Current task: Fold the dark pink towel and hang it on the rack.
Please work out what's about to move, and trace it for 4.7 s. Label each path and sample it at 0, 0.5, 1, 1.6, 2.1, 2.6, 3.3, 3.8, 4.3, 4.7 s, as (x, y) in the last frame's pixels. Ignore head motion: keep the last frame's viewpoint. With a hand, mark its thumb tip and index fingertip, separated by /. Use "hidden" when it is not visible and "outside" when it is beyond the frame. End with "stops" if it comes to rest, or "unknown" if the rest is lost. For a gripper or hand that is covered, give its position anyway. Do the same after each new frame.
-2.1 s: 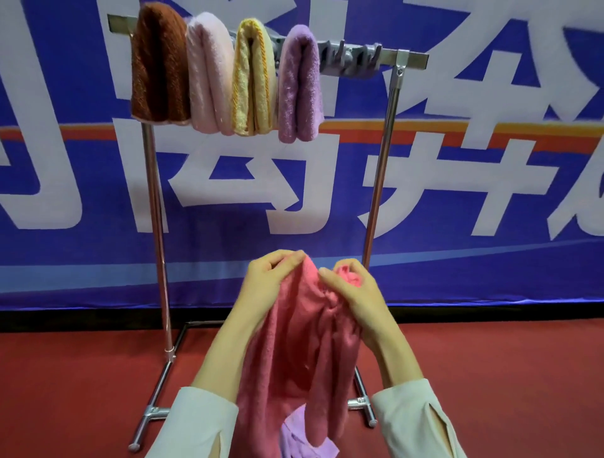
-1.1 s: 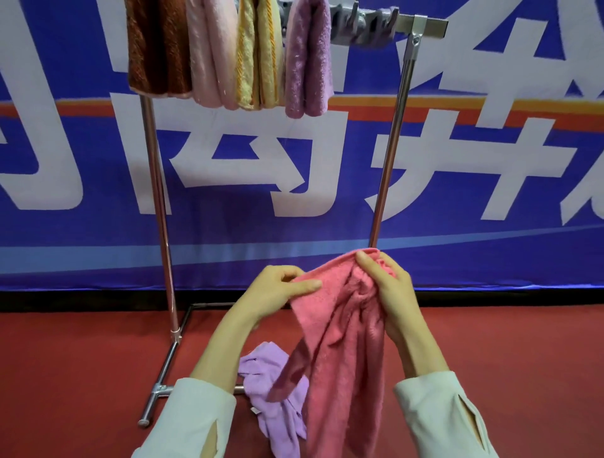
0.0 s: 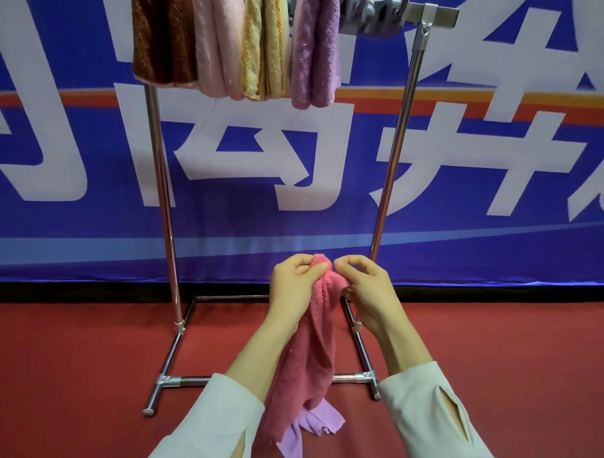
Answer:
dark pink towel: (307, 349) (315, 348) (314, 367) (306, 339) (294, 331) (299, 319) (312, 319) (312, 357) (322, 356) (318, 351)
left hand: (327, 265)/(324, 264) (320, 256)/(330, 259) (325, 264)/(332, 265) (270, 231)/(278, 231) (234, 232)/(242, 232) (226, 245)/(232, 245) (211, 254)/(217, 255) (286, 253)/(288, 262) (324, 264)/(331, 267) (326, 266)/(335, 268)
right hand: (332, 264)/(335, 266) (327, 262)/(327, 262) (326, 269)/(333, 272) (325, 292)/(340, 305) (368, 338)/(374, 328) (386, 302)/(390, 298) (399, 270)/(395, 268) (360, 270)/(357, 269) (330, 276)/(332, 281) (327, 275)/(337, 279)

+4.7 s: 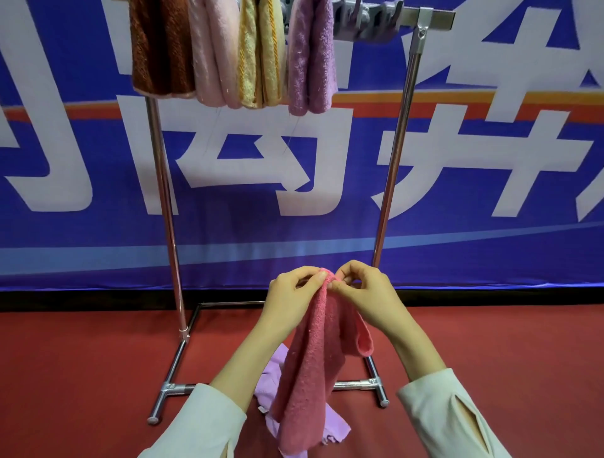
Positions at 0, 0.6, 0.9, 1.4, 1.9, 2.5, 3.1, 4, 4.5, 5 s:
dark pink towel: (317, 359) (314, 350) (294, 329) (279, 339) (303, 328) (315, 348) (292, 354) (326, 365) (330, 359) (311, 344)
left hand: (324, 272)/(334, 274) (308, 263)/(318, 264) (280, 255)/(289, 254) (257, 252)/(267, 251) (256, 256)/(264, 255) (264, 267)/(285, 269) (309, 266)/(283, 268) (324, 278)/(313, 279) (335, 291)/(316, 272) (319, 289)/(300, 269)
right hand: (326, 281)/(336, 286) (321, 294)/(330, 298) (335, 313)/(349, 312) (333, 319)/(341, 308) (350, 282)/(357, 284) (366, 270)/(357, 268) (326, 288)/(314, 278) (323, 287)/(339, 263) (324, 282)/(342, 264) (342, 287)/(352, 275)

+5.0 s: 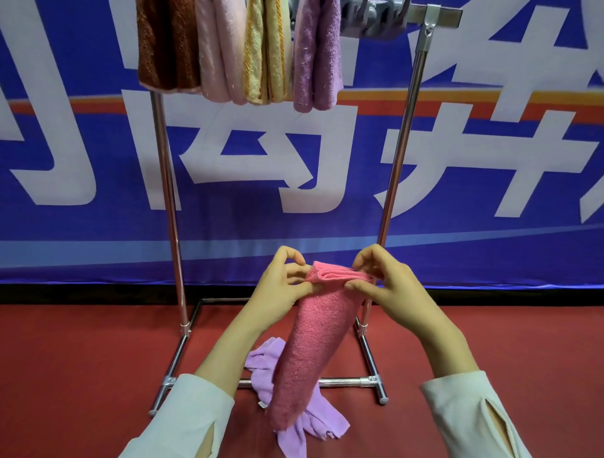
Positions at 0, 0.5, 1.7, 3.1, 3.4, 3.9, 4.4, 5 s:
dark pink towel: (313, 340) (323, 348) (342, 337) (321, 332) (335, 321) (334, 317) (317, 313) (317, 312)
left hand: (322, 286)/(303, 266) (329, 280)/(312, 264) (330, 275)/(332, 261) (339, 290)/(324, 250) (334, 341)/(343, 320) (327, 304)/(337, 302) (317, 282)/(319, 271) (318, 270)/(295, 249)
right hand: (345, 284)/(356, 272) (343, 288)/(338, 275) (354, 263)/(340, 249) (339, 275)/(329, 253) (355, 253)/(345, 242) (375, 259)/(365, 261) (334, 277)/(328, 269) (329, 289)/(337, 274)

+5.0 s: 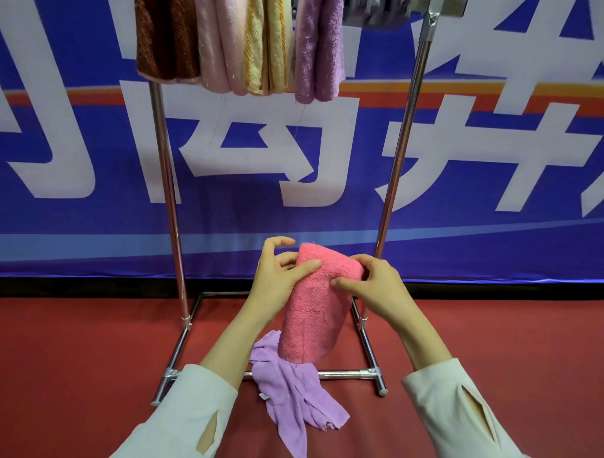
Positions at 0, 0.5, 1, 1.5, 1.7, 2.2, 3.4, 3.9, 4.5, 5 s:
dark pink towel: (318, 304) (329, 296) (327, 289) (315, 284) (311, 283) (312, 287) (340, 292) (334, 297) (349, 283) (380, 197)
left hand: (319, 263)/(296, 242) (301, 240)/(329, 275) (325, 284)/(324, 288) (315, 274)/(320, 283) (306, 255)/(322, 275) (308, 265)/(323, 279) (321, 320)/(337, 286) (333, 258)/(331, 252) (318, 232)/(324, 231) (380, 94)/(389, 134)
right hand: (330, 281)/(338, 267) (346, 251)/(340, 252) (338, 256)/(364, 261) (309, 280)/(337, 288) (313, 277)/(330, 269) (317, 289)/(329, 251) (354, 250)/(344, 249) (341, 249)/(343, 250) (356, 229)/(343, 232) (385, 107)/(360, 127)

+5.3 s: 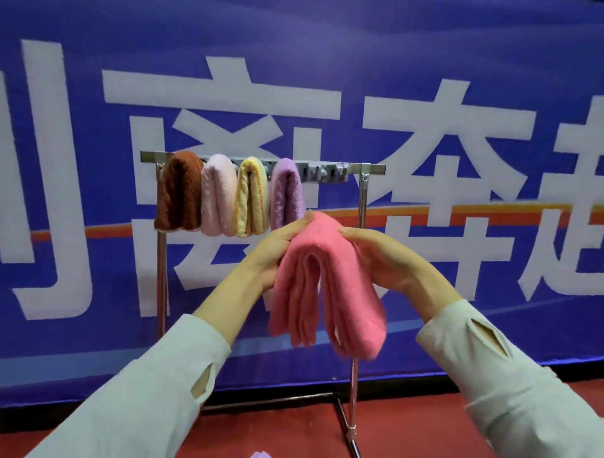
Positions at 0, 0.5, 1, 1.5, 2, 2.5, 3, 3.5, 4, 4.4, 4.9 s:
dark pink towel: (328, 279) (330, 206) (320, 195) (318, 199) (323, 200) (323, 201) (324, 188) (331, 215) (331, 214) (338, 222) (325, 215)
left hand: (315, 216)/(335, 230) (314, 177)/(315, 176) (306, 169)/(315, 170) (307, 174)/(314, 179) (307, 170)/(318, 174) (314, 181)/(315, 170) (307, 159)/(312, 155) (311, 173)/(301, 172) (330, 169)/(320, 166) (333, 177)/(328, 189) (331, 176)/(331, 174)
right hand: (331, 229)/(317, 236) (335, 175)/(327, 183) (324, 175)/(328, 182) (317, 188)/(322, 190) (318, 172)/(319, 186) (320, 172)/(315, 182) (322, 162)/(317, 171) (332, 175)/(332, 188) (335, 179)/(334, 185) (342, 182)/(338, 186) (365, 164)/(360, 190)

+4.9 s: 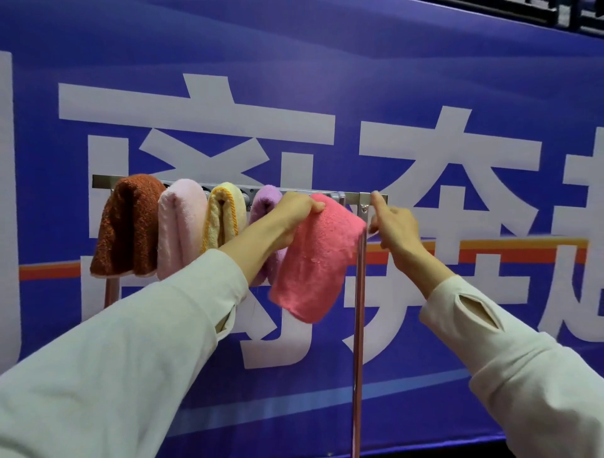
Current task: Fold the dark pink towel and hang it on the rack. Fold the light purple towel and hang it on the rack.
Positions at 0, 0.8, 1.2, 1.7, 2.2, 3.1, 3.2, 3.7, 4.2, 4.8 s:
dark pink towel: (318, 257) (314, 270) (317, 225) (311, 233) (312, 233) (307, 236) (307, 236) (307, 242) hidden hidden
left hand: (326, 208)/(325, 205) (317, 225)/(328, 230) (304, 186)/(312, 197) (302, 197)/(308, 208) (308, 235)/(310, 228) (293, 302)/(297, 252) (292, 308)/(297, 258) (267, 422)/(275, 398) outside outside
right hand: (369, 192)/(363, 226) (323, 211)/(307, 224) (326, 195)/(324, 208) (311, 206)/(311, 211) (316, 230)/(308, 225) (315, 300)/(310, 257) (315, 307)/(314, 261) (302, 410)/(295, 386) outside outside

